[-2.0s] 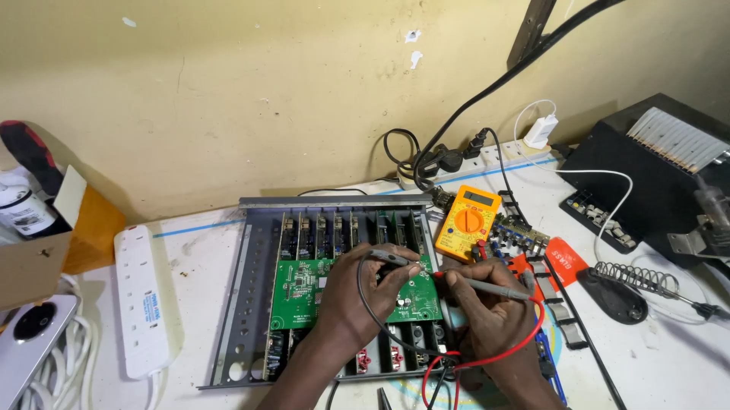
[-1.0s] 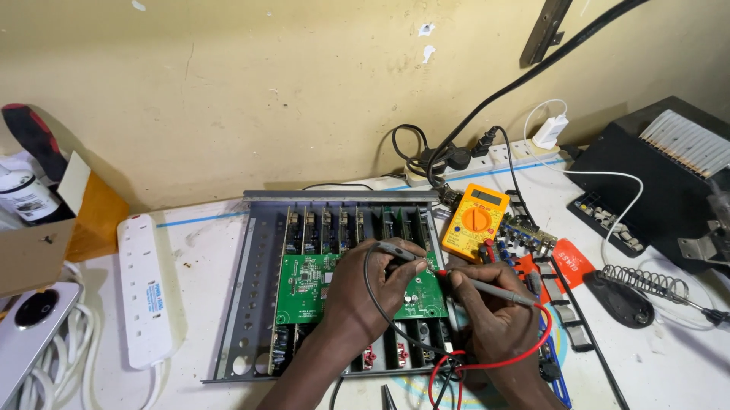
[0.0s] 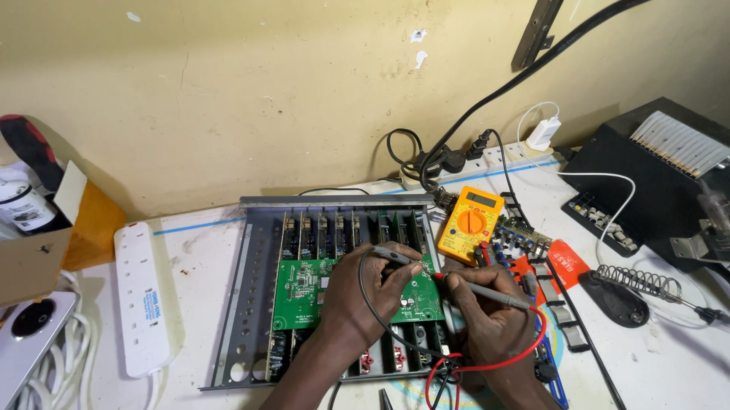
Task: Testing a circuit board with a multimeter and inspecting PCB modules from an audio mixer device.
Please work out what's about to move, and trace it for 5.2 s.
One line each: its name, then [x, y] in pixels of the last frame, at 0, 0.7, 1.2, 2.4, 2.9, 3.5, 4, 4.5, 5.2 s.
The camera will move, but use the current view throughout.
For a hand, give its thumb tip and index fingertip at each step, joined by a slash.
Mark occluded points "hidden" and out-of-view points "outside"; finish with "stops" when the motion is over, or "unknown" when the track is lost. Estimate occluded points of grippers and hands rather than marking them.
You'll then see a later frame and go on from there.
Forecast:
gray multimeter probe with black lead: [394, 255] [393, 255] [394, 256] [379, 244] [355, 247] [169, 284] [201, 271] [215, 198] [284, 328]
gray multimeter probe with red lead: [487, 292] [488, 291] [480, 295] [494, 292] [446, 348] [479, 309] [487, 307] [477, 305] [409, 359]
audio mixer chassis with green circuit board: [334, 292] [334, 292] [334, 292] [334, 292] [319, 289] [306, 292] [329, 291] [333, 244] [334, 243]
left hand: [419, 263]/[421, 261] [420, 262]/[420, 262] [420, 263]/[421, 262] [410, 254]/[415, 260] [387, 270]/[386, 278] [209, 261]/[201, 246] [231, 252]/[252, 247] [237, 184]/[248, 186] [318, 321]/[323, 309]
right hand: [454, 279]/[452, 281] [455, 279]/[455, 282] [450, 282]/[448, 278] [463, 277]/[454, 268] [407, 331]/[397, 318] [455, 286]/[443, 259] [441, 306]/[448, 278] [430, 300]/[446, 275] [364, 338]/[365, 321]

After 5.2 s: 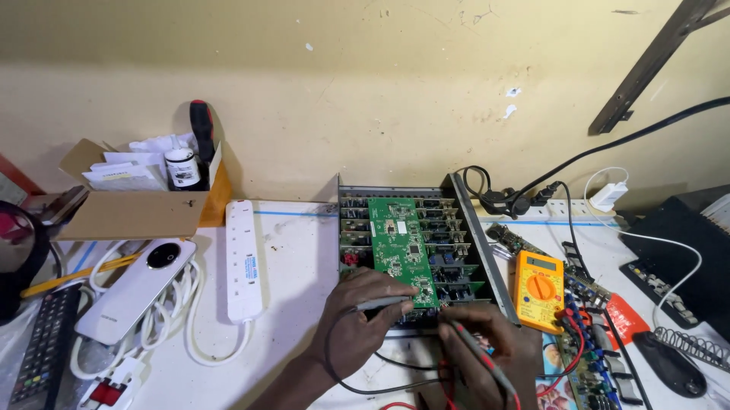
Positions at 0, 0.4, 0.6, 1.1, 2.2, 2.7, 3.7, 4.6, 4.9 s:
gray multimeter probe with black lead: [383, 302] [385, 300] [385, 302] [386, 299] [398, 290] [387, 290] stops
gray multimeter probe with red lead: [481, 355] [494, 305] [491, 315] [488, 306] [471, 302] [483, 287] stops
right hand: [443, 329]/[444, 316] [463, 294]/[460, 301] [457, 301]/[449, 299] [459, 296]/[452, 299] [438, 296]/[437, 300] [448, 285]/[444, 291] stops

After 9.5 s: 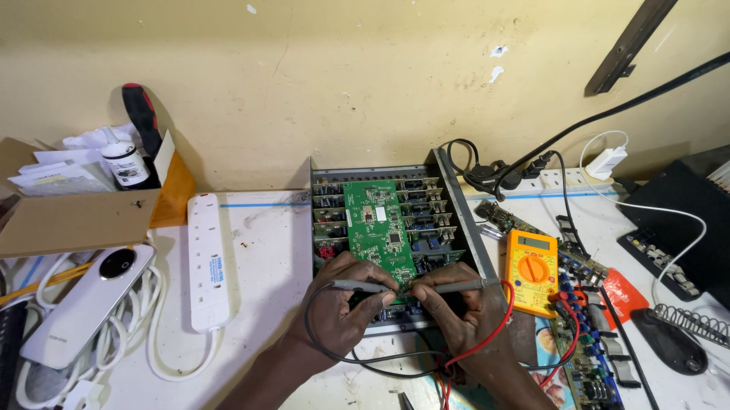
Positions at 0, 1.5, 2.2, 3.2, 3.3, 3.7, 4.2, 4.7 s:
gray multimeter probe with black lead: [362, 286] [361, 275] [359, 266] [360, 268] stops
gray multimeter probe with red lead: [460, 286] [462, 307] [458, 305] [458, 329] [458, 328] [459, 327] [460, 325] [461, 319]
right hand: [417, 288]/[417, 289] [414, 301]/[414, 294] [415, 301]/[414, 300] [414, 309]/[428, 317] [416, 308]/[430, 318] [416, 306]/[431, 318] [415, 307]/[430, 317] [414, 305]/[429, 311]

